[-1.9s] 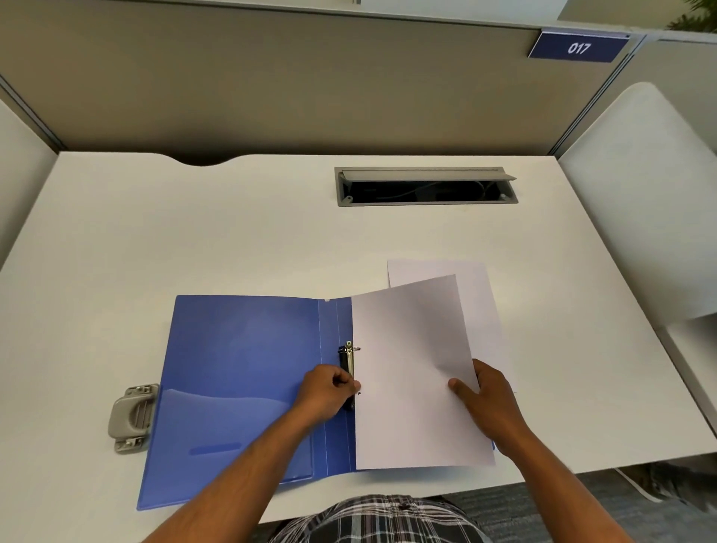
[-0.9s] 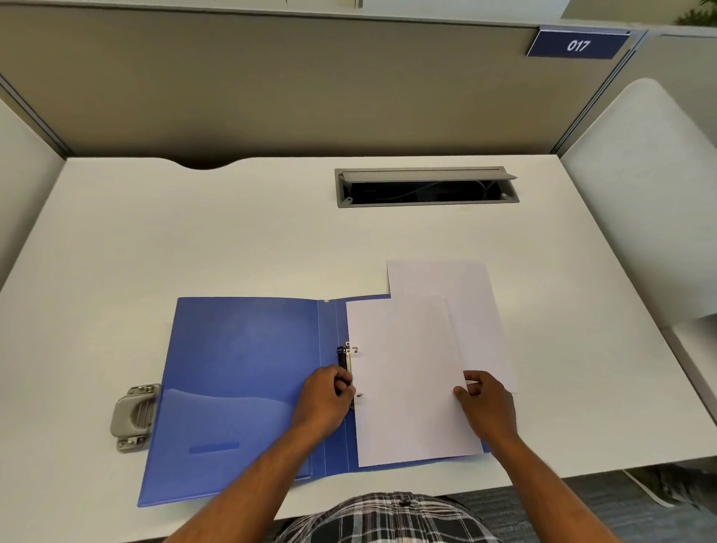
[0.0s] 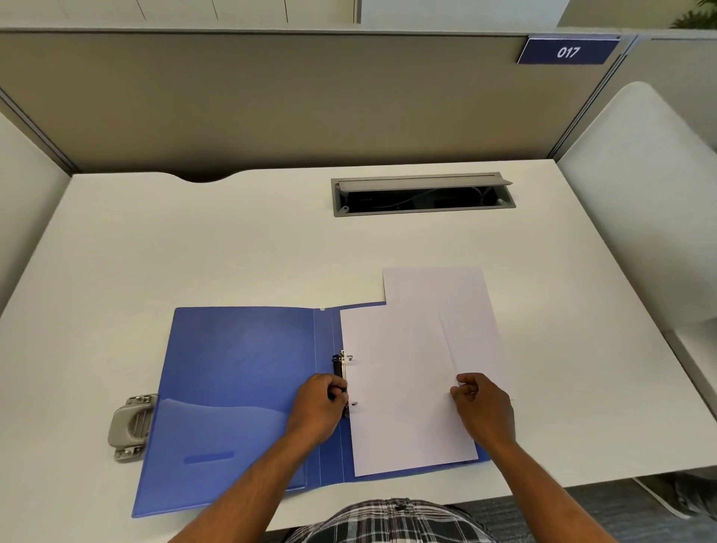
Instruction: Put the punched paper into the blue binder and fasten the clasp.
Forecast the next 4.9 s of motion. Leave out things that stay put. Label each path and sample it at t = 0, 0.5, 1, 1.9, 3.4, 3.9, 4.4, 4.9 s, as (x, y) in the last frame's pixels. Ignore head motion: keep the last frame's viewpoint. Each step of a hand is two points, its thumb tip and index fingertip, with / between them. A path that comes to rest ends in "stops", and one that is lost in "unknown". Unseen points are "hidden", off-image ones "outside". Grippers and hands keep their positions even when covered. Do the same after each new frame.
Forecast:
white punched paper sheet: (449, 326) (449, 326) (453, 311) (461, 285) (443, 269) (450, 294) (435, 308) (415, 378)
left hand: (342, 391)/(344, 383) (347, 371)/(352, 367) (409, 351)/(405, 322) (405, 282)/(387, 280) (366, 293)/(365, 267) (364, 312)/(368, 295) (352, 321)/(355, 303) (328, 364)/(331, 361)
right hand: (456, 389)/(458, 380) (474, 369)/(482, 363) (459, 348)/(492, 348) (458, 348)/(490, 331) (444, 298)/(461, 277) (455, 315)/(466, 297) (456, 322)/(461, 309) (451, 377)/(452, 363)

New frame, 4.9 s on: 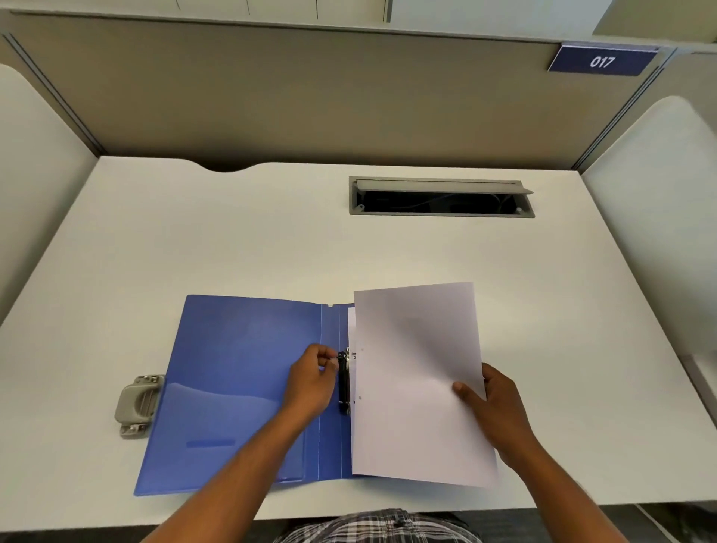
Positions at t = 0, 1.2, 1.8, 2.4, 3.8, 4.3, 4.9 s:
left hand: (332, 360)/(335, 358) (348, 370)/(343, 370) (351, 395)/(348, 398) (364, 407)/(354, 390) (362, 403)/(353, 378) (358, 406)/(353, 381) (342, 406)/(345, 397)
right hand: (455, 384)/(458, 371) (447, 384)/(455, 370) (443, 386)/(452, 375) (453, 386)/(463, 371) (451, 388)/(458, 376) (452, 389)/(457, 373) (417, 390)/(415, 381)

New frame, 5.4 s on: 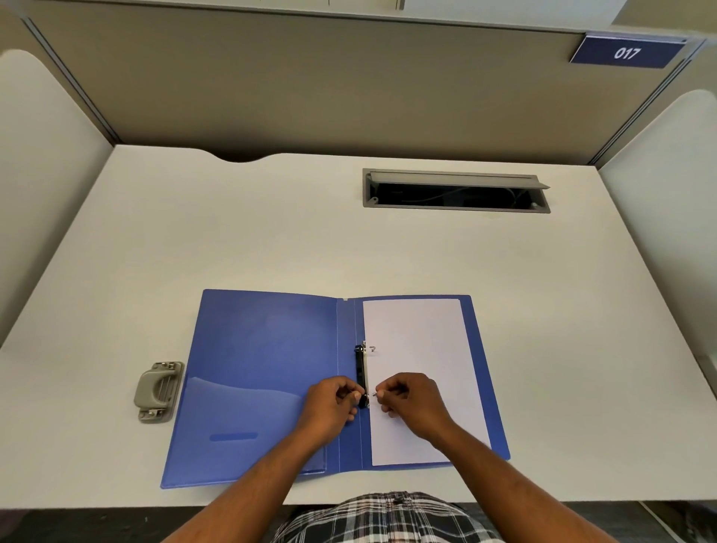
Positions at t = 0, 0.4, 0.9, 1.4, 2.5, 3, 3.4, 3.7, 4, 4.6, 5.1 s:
blue ring binder: (347, 383) (347, 383) (348, 380) (355, 349) (358, 335) (358, 335) (357, 337) stops
white punched paper sheet: (421, 377) (421, 377) (421, 377) (427, 338) (424, 319) (422, 320) (421, 317) (394, 304) (319, 323) (319, 349) (319, 349)
left hand: (355, 393)/(361, 393) (357, 393)/(363, 396) (362, 388)/(366, 393) (372, 353)/(378, 359) (233, 365)/(209, 343) (237, 366)/(217, 342) (236, 362)/(212, 329) (238, 361)/(214, 326) (236, 358)/(227, 331) (285, 362)/(219, 345) (284, 370)/(218, 344)
right hand: (381, 393)/(380, 392) (380, 391)/(378, 392) (373, 387)/(372, 390) (384, 352)/(381, 355) (440, 377)/(468, 352) (439, 378)/(450, 353) (433, 367)/(493, 339) (385, 376)/(448, 332) (344, 398)/(343, 346) (341, 409)/(350, 369) (435, 372)/(470, 347)

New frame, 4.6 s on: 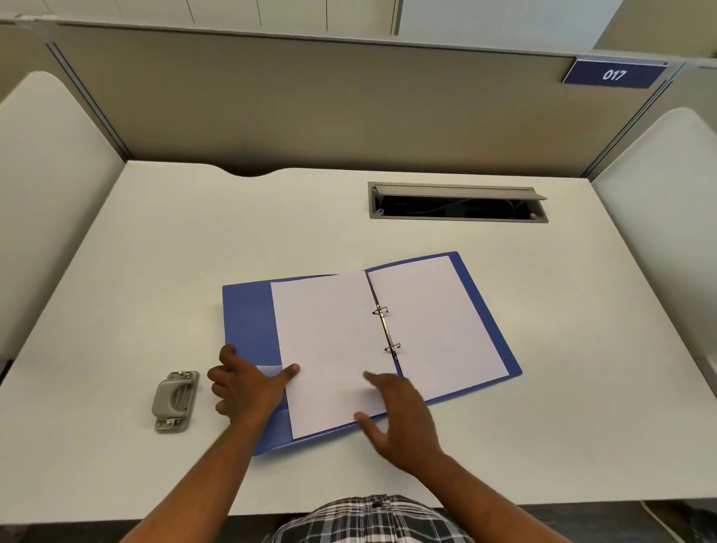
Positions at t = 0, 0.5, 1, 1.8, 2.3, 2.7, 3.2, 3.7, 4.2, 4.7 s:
white punched paper sheet: (436, 327) (436, 327) (435, 328) (428, 330) (427, 329) (430, 327) (429, 328) (429, 330) (427, 324) (422, 317)
left hand: (302, 369)/(237, 352) (301, 377)/(235, 352) (300, 376)/(234, 352) (299, 376)/(233, 354) (298, 376)/(233, 354) (298, 376)/(234, 354) (297, 375)/(234, 354) (298, 374)/(237, 350) (379, 348)/(373, 334) (425, 346)/(422, 338)
right hand: (359, 413)/(367, 374) (447, 376)/(479, 352) (441, 380)/(463, 345) (440, 375)/(482, 350) (464, 370)/(505, 363) (466, 363)/(495, 359) (497, 365)/(503, 357) (509, 371)/(504, 363) (494, 365)/(492, 357) (434, 377)/(450, 370)

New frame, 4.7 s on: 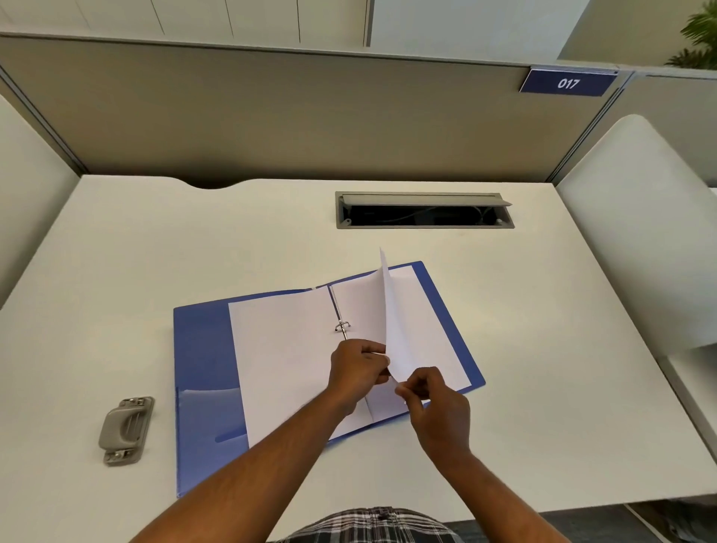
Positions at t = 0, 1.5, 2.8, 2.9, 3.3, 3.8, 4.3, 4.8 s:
white punched paper sheet: (384, 330) (295, 372) (294, 368) (294, 370) (296, 372) (289, 371) stops
white punched paper sheet: (420, 334) (396, 340) (397, 341) (397, 341) (397, 342) (393, 337) (365, 337) (370, 342)
left hand: (386, 361)/(384, 352) (251, 417)/(236, 416) (262, 364)/(245, 359) (257, 369)/(239, 363) (257, 378)/(224, 361) (294, 355)/(284, 346) (358, 348)/(353, 349) (356, 347)/(355, 358)
right hand: (395, 393)/(411, 385) (446, 366)/(458, 371) (422, 377)/(448, 367) (424, 380)/(465, 371) (418, 382)/(459, 369) (435, 361)/(438, 363) (362, 394)/(375, 370) (389, 377)/(418, 351)

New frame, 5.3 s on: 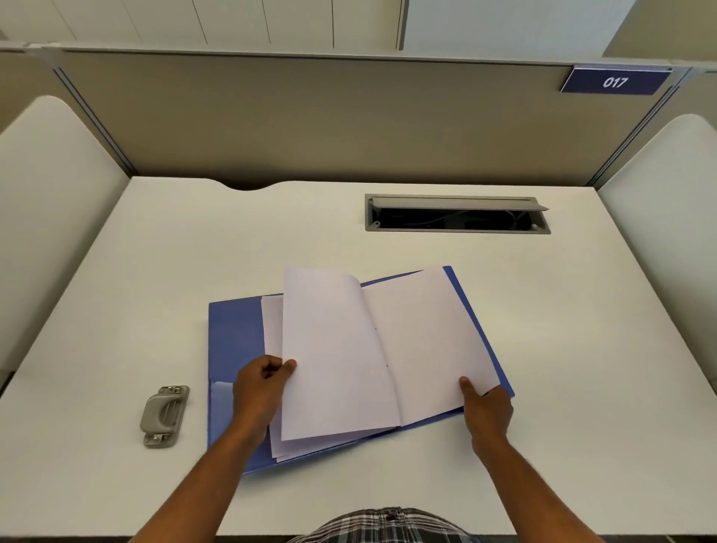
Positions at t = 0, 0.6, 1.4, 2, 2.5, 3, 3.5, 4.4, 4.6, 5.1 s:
white punched paper sheet: (335, 356) (322, 371) (276, 416) hidden hidden hidden hidden hidden hidden hidden
white punched paper sheet: (430, 345) (429, 342) (320, 353) (320, 371) (320, 371) (322, 372) (327, 358) hidden hidden hidden
left hand: (290, 361)/(288, 370) (264, 383)/(259, 385) (266, 380)/(260, 382) (238, 387)/(214, 380) (283, 395)/(265, 387) (292, 389)/(283, 389) (317, 362)/(314, 352) (388, 382)/(383, 349) (397, 380)/(391, 348) (402, 389)/(392, 352)
right hand: (462, 377)/(475, 387) (462, 377)/(473, 380) (315, 415)/(320, 405) (356, 380)/(363, 372) (374, 394)/(385, 377) (372, 402)/(385, 379) (342, 435)/(369, 375) (447, 400)/(458, 399) (449, 403)/(463, 397) (462, 413)/(456, 459)

